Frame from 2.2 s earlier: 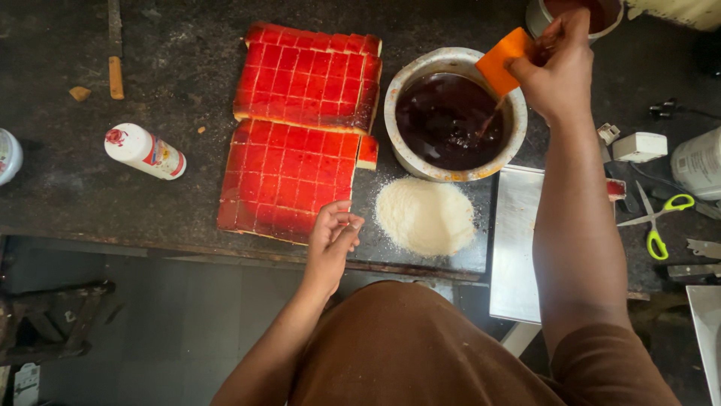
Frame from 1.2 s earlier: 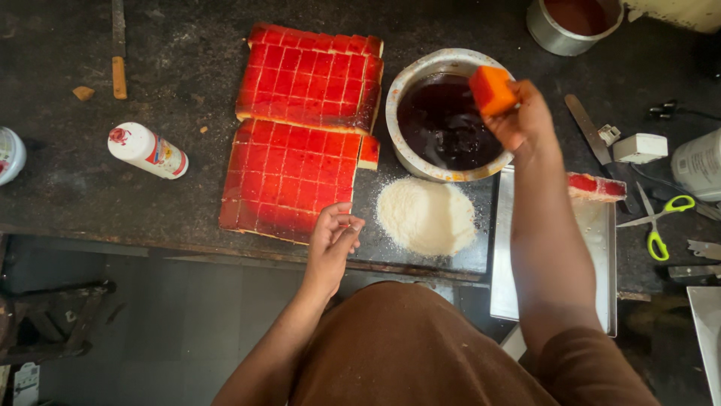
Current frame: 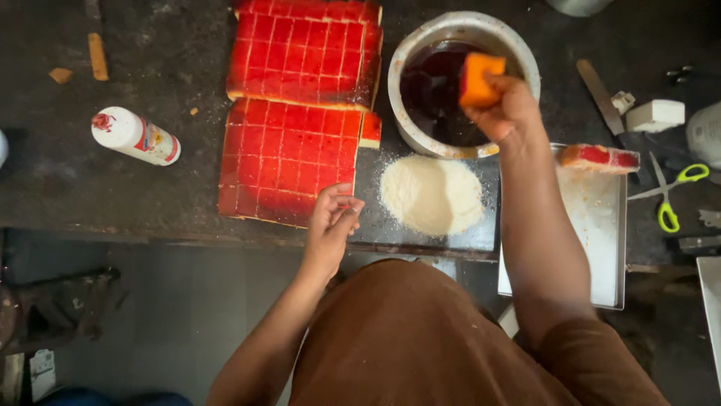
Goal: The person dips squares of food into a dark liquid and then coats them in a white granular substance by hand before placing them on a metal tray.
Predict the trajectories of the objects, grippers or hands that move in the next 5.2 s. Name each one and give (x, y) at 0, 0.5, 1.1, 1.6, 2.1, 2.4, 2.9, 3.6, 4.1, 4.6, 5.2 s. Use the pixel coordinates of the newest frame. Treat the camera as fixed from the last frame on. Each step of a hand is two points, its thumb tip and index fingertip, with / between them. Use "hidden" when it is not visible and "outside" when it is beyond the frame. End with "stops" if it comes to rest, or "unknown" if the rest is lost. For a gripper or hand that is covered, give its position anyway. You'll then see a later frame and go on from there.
red-topped cake square: (481, 80) (485, 56) (478, 72) (452, 168) (444, 162) (456, 170) (445, 169) (525, 157) (528, 158) (522, 153) (533, 148)
left hand: (357, 210)/(350, 191) (357, 208)/(349, 187) (354, 211)/(344, 193) (357, 211)/(347, 191) (361, 217)/(348, 194) (359, 213)/(346, 192) (362, 211)/(351, 189) (381, 201)/(372, 180) (397, 196)/(387, 177) (405, 186)/(395, 168) (413, 178)/(403, 159)
right hand: (502, 59)/(496, 44) (497, 49)/(491, 39) (491, 80)/(486, 69) (451, 182)/(466, 164) (442, 181)/(457, 151) (455, 176)/(467, 152) (440, 180)/(462, 145) (518, 174)/(549, 144) (516, 163)/(563, 146) (509, 156)/(547, 100) (513, 167)/(530, 155)

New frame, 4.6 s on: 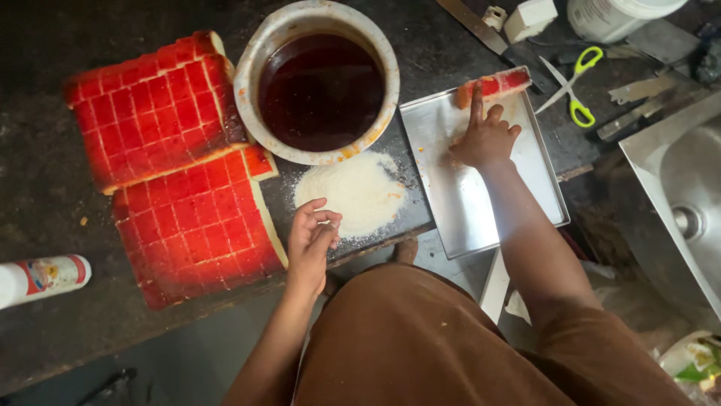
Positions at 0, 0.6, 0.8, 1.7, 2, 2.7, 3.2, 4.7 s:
red-topped cake square: (456, 156) (474, 140) (453, 122) (448, 177) stops
red-topped cake square: (260, 161) (260, 161) (260, 161) (260, 161) (277, 160) (295, 218) (359, 128) (365, 117)
left hand: (336, 222)/(325, 203) (342, 212)/(330, 192) (345, 211)/(332, 190) (330, 217)/(316, 197) (304, 245)/(293, 227) (242, 272)/(234, 248) (266, 263)/(262, 238) (268, 267)/(262, 243)
right hand: (455, 151)/(481, 85) (465, 158)/(482, 140) (444, 141)/(468, 120) (412, 157)/(423, 145) (316, 198)/(298, 157) (325, 223)/(338, 175) (375, 140)/(378, 106) (379, 144)/(371, 112)

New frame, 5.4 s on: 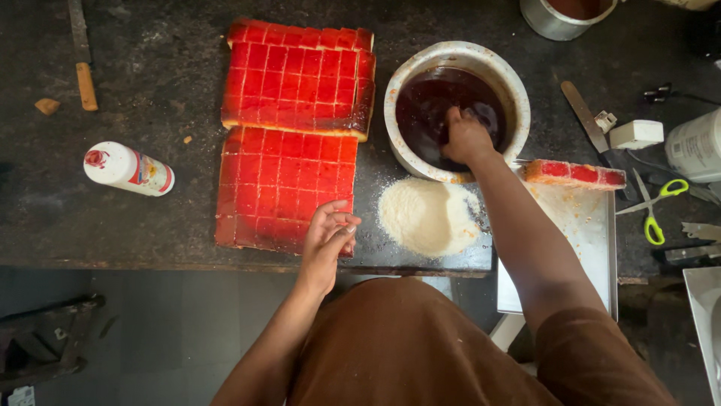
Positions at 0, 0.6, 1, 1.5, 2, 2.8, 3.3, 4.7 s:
red-topped cake square: (452, 117) (457, 114) (481, 83) (484, 69) (461, 101) (548, 32) (518, 51) (463, 100)
right hand: (446, 149)/(453, 116) (464, 112)/(486, 87) (502, 76)/(488, 72) (506, 60)/(485, 57) (478, 81)/(468, 77) (550, 53)/(554, 31) (521, 61)/(523, 44) (469, 109)/(462, 106)

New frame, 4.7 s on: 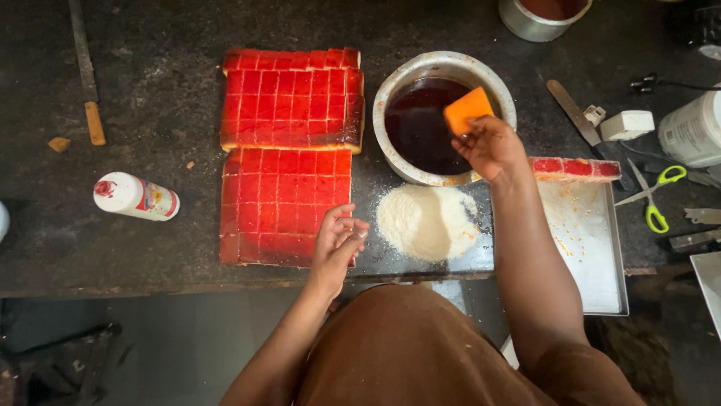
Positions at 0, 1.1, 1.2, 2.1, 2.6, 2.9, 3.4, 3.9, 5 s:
red-topped cake square: (467, 112) (481, 193) (464, 208) (425, 209) (435, 205) (433, 206) (451, 202) (502, 211) (473, 170)
left hand: (364, 234)/(353, 208) (357, 236)/(347, 213) (359, 236)/(350, 213) (360, 243)/(351, 215) (358, 245)/(348, 217) (359, 245)/(349, 217) (363, 246)/(354, 218) (359, 247)/(352, 219) (359, 252)/(352, 225)
right hand: (476, 120)/(469, 118) (474, 204)/(495, 186) (463, 223)/(483, 205) (417, 223)/(445, 190) (440, 215)/(463, 187) (443, 203)/(460, 189) (454, 205)/(464, 193) (505, 225)/(532, 196) (464, 191)/(475, 178)

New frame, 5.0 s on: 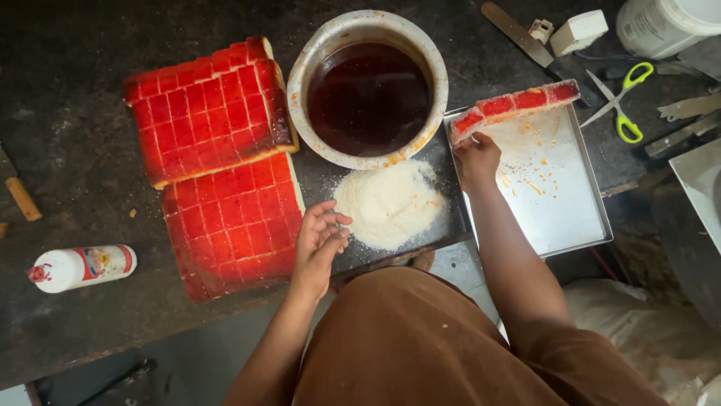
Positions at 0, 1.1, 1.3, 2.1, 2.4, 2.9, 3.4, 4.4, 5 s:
red-topped cake square: (465, 124) (392, 144) stops
red-topped cake square: hidden (336, 218) (339, 210) (391, 92) (393, 94) (395, 97) (403, 93) (399, 76) outside
large metal pot of syrup: (367, 89) (367, 89) (367, 89) (367, 89) (367, 89) (364, 79) (354, 79) (350, 70) (377, 45)
left hand: (343, 232)/(334, 204) (305, 216)/(289, 188) (301, 214)/(286, 187) (290, 215)/(284, 194) (309, 211)/(306, 191) (363, 140)/(358, 126) (363, 145)/(360, 129) (373, 136)/(371, 123) (366, 168)/(351, 158)
right hand: (459, 146)/(471, 129) (358, 237)/(338, 188) (358, 231)/(343, 180) (405, 101)/(402, 83) (409, 114)/(410, 99) (403, 111)/(409, 97) (411, 110)/(411, 93) (400, 87)/(414, 62) outside

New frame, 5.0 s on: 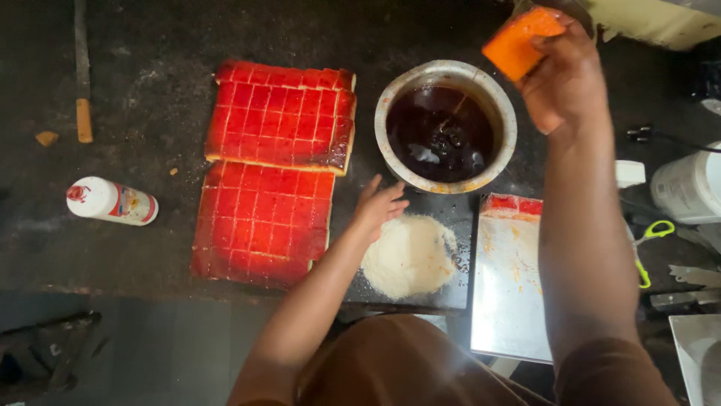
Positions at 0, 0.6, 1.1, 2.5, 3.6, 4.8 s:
red-topped cake square: (523, 43) (517, 74) (505, 75) (436, 202) (534, 185) (603, 140)
left hand: (396, 188)/(377, 177) (344, 224)/(336, 205) (349, 213)/(347, 193) (352, 225)/(349, 207) (424, 207)/(418, 188) (387, 205)/(371, 181)
right hand: (534, 53)/(537, 21) (529, 68)/(542, 45) (529, 77)/(527, 64) (441, 200)/(459, 178) (515, 211)/(565, 181) (509, 172)/(542, 148)

